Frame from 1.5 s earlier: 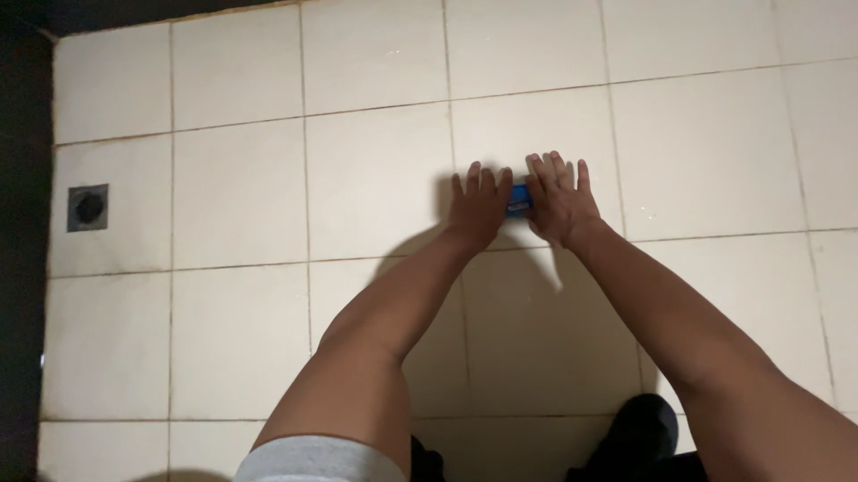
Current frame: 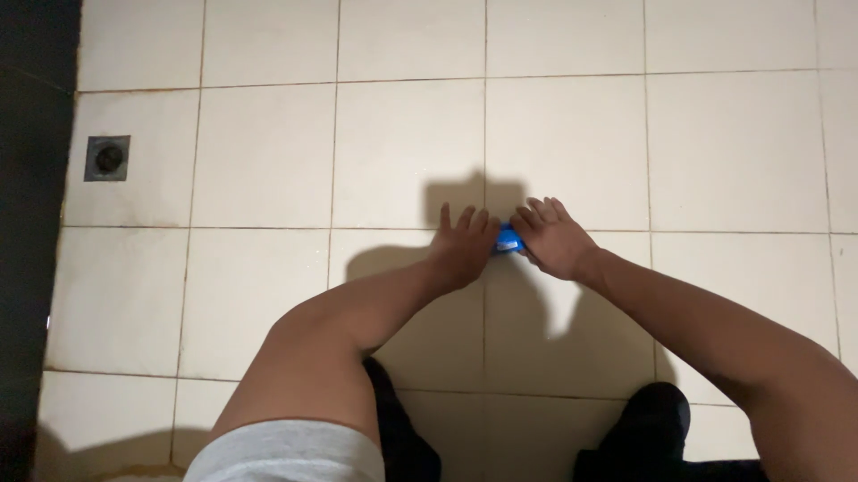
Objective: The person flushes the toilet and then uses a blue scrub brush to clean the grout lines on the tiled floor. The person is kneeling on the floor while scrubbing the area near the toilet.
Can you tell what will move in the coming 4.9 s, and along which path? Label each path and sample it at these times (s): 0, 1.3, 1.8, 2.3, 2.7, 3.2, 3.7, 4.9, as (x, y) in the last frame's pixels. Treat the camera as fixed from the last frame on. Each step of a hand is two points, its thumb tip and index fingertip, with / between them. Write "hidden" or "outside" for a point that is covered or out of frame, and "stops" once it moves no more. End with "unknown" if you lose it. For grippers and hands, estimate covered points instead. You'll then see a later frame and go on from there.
blue scrub brush: (507, 240) (521, 190) (513, 210) (509, 220) (510, 207) (510, 191) (508, 188) (505, 221)
left hand: (480, 251)/(490, 218) (491, 202)/(511, 168) (491, 214)/(501, 192) (486, 222)/(497, 200) (483, 216)/(500, 188) (480, 201)/(500, 172) (479, 198)/(495, 173) (478, 227)/(497, 203)
right hand: (526, 251)/(518, 217) (537, 207)/(536, 168) (535, 231)/(526, 192) (528, 234)/(521, 199) (530, 226)/(522, 188) (527, 206)/(523, 173) (525, 202)/(521, 166) (525, 237)/(515, 198)

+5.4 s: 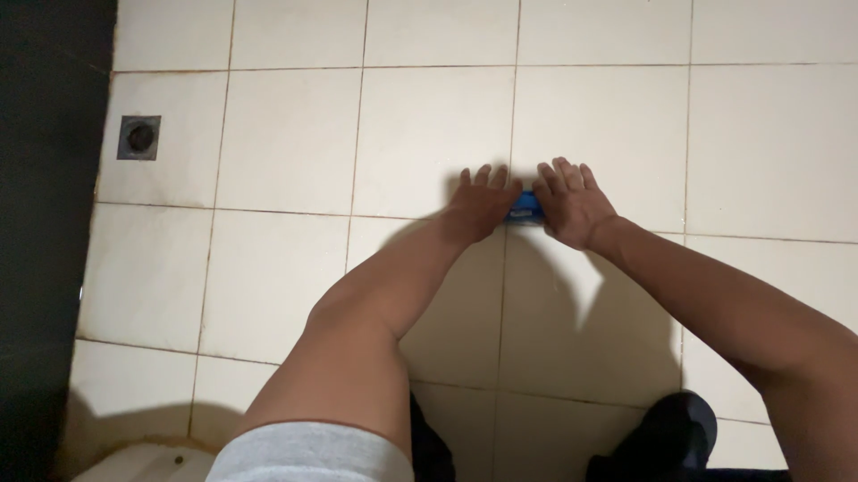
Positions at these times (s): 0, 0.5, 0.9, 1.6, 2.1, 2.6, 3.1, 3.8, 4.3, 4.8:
blue scrub brush: (524, 206) (524, 185) (524, 185) (520, 204) (533, 206) (564, 207) (574, 204) (543, 200) (517, 200) (513, 211)
left hand: (492, 210)/(517, 182) (503, 185)/(514, 158) (500, 184)/(511, 159) (493, 207)/(511, 178) (505, 213)/(525, 182) (527, 214)/(557, 180) (537, 212)/(567, 181) (513, 210)/(532, 177) (484, 213)/(503, 184) (480, 225)/(501, 194)
right hand: (543, 222)/(539, 182) (541, 205)/(540, 158) (540, 205)/(539, 158) (540, 224)/(536, 182) (554, 227)/(550, 184) (583, 229)/(584, 185) (593, 228)/(595, 182) (562, 218)/(559, 176) (536, 215)/(532, 176) (532, 231)/(526, 191)

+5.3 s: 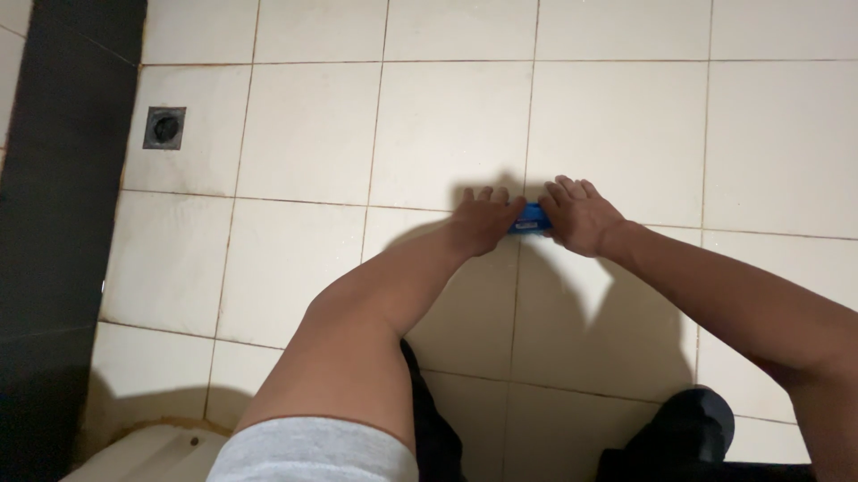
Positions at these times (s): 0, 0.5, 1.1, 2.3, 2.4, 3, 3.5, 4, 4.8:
blue scrub brush: (530, 218) (534, 205) (534, 186) (535, 207) (536, 208) (537, 200) (538, 182) (537, 173) (537, 191)
left hand: (500, 224)/(520, 199) (503, 214)/(524, 188) (503, 199)/(524, 167) (508, 213)/(525, 189) (508, 216)/(527, 189) (509, 207)/(529, 181) (507, 191)/(530, 162) (507, 183)/(528, 155) (506, 199)/(528, 172)
right hand: (546, 234)/(543, 198) (553, 223)/(547, 186) (550, 201)/(550, 168) (552, 226)/(548, 187) (551, 228)/(545, 184) (556, 221)/(551, 178) (559, 202)/(554, 162) (557, 190)/(554, 154) (554, 211)/(553, 174)

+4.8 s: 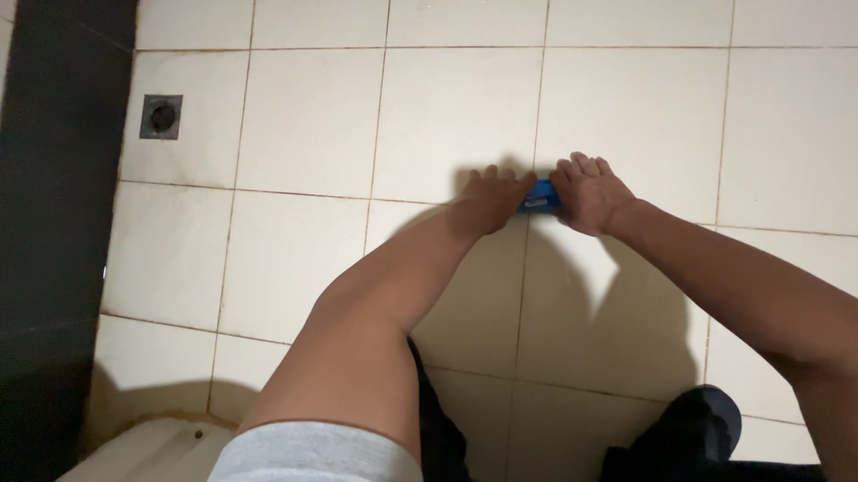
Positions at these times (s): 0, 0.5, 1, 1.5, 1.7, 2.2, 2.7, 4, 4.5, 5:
blue scrub brush: (539, 195) (539, 204) (540, 200) (543, 180) (542, 174) (541, 168) (536, 179) (554, 199) (574, 197) (573, 195)
left hand: (507, 204)/(530, 176) (509, 214)/(530, 185) (510, 205)/(533, 177) (511, 190)/(534, 155) (512, 185)/(533, 148) (513, 173)/(531, 145) (505, 189)/(524, 162) (525, 204)/(542, 180) (538, 206)/(565, 178) (538, 206)/(559, 179)
right hand: (556, 218)/(556, 178) (554, 225)/(553, 183) (557, 222)/(555, 180) (560, 204)/(560, 161) (558, 191)/(560, 155) (557, 186)/(558, 150) (552, 198)/(551, 162) (571, 220)/(568, 178) (589, 222)/(590, 178) (587, 211)/(589, 173)

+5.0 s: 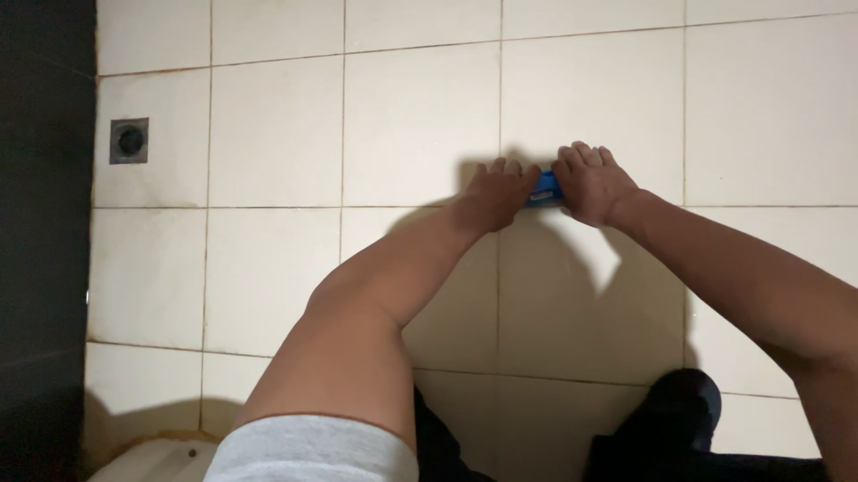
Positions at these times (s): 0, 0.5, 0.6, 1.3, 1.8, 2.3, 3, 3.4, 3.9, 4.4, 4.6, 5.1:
blue scrub brush: (543, 189) (531, 183) (530, 183) (526, 176) (525, 180) (527, 186) (529, 195) (533, 196) (540, 189) (544, 172) (542, 170) (537, 185)
left hand: (510, 203)/(527, 174) (502, 195)/(519, 168) (499, 198)/(519, 164) (492, 191)/(515, 156) (493, 193)/(512, 162) (495, 208)/(512, 177) (504, 228)/(517, 190) (527, 235)/(532, 162) (529, 238)/(547, 160) (539, 221)/(545, 145) (541, 219)/(545, 142) (521, 230)/(543, 156)
right hand: (559, 204)/(558, 166) (548, 203)/(545, 160) (546, 201)/(543, 159) (542, 199)/(543, 162) (541, 202)/(543, 167) (550, 204)/(540, 163) (547, 201)/(537, 149) (541, 239)/(545, 155) (544, 228)/(559, 151) (539, 224)/(562, 136) (540, 220)/(557, 138) (546, 235)/(555, 152)

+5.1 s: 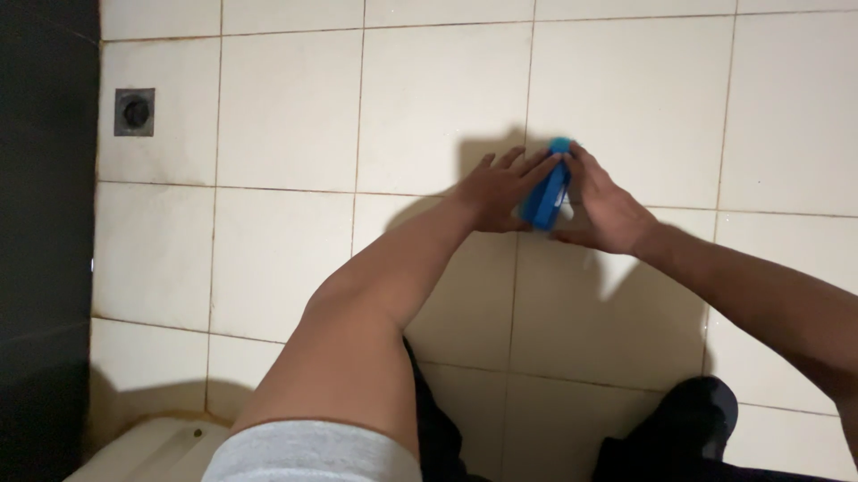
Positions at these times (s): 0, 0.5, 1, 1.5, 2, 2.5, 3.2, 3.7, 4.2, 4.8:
blue scrub brush: (548, 186) (548, 202) (549, 216) (556, 203) (569, 175) (568, 176) (559, 193) (555, 214) (554, 217) (560, 194)
left hand: (528, 231)/(557, 155) (535, 246)/(548, 170) (541, 258)/(549, 186) (543, 248)/(558, 176) (554, 222)/(566, 147) (553, 225)/(571, 155) (540, 237)/(556, 171) (527, 259)/(556, 192) (520, 265)/(554, 208) (539, 238)/(564, 186)
right hand: (555, 239)/(570, 152) (550, 254)/(567, 166) (552, 267)/(561, 183) (556, 250)/(570, 171) (570, 219)/(581, 144) (571, 225)/(563, 170) (571, 238)/(555, 190) (569, 258)/(546, 214) (563, 262)/(542, 235) (570, 243)/(545, 217)

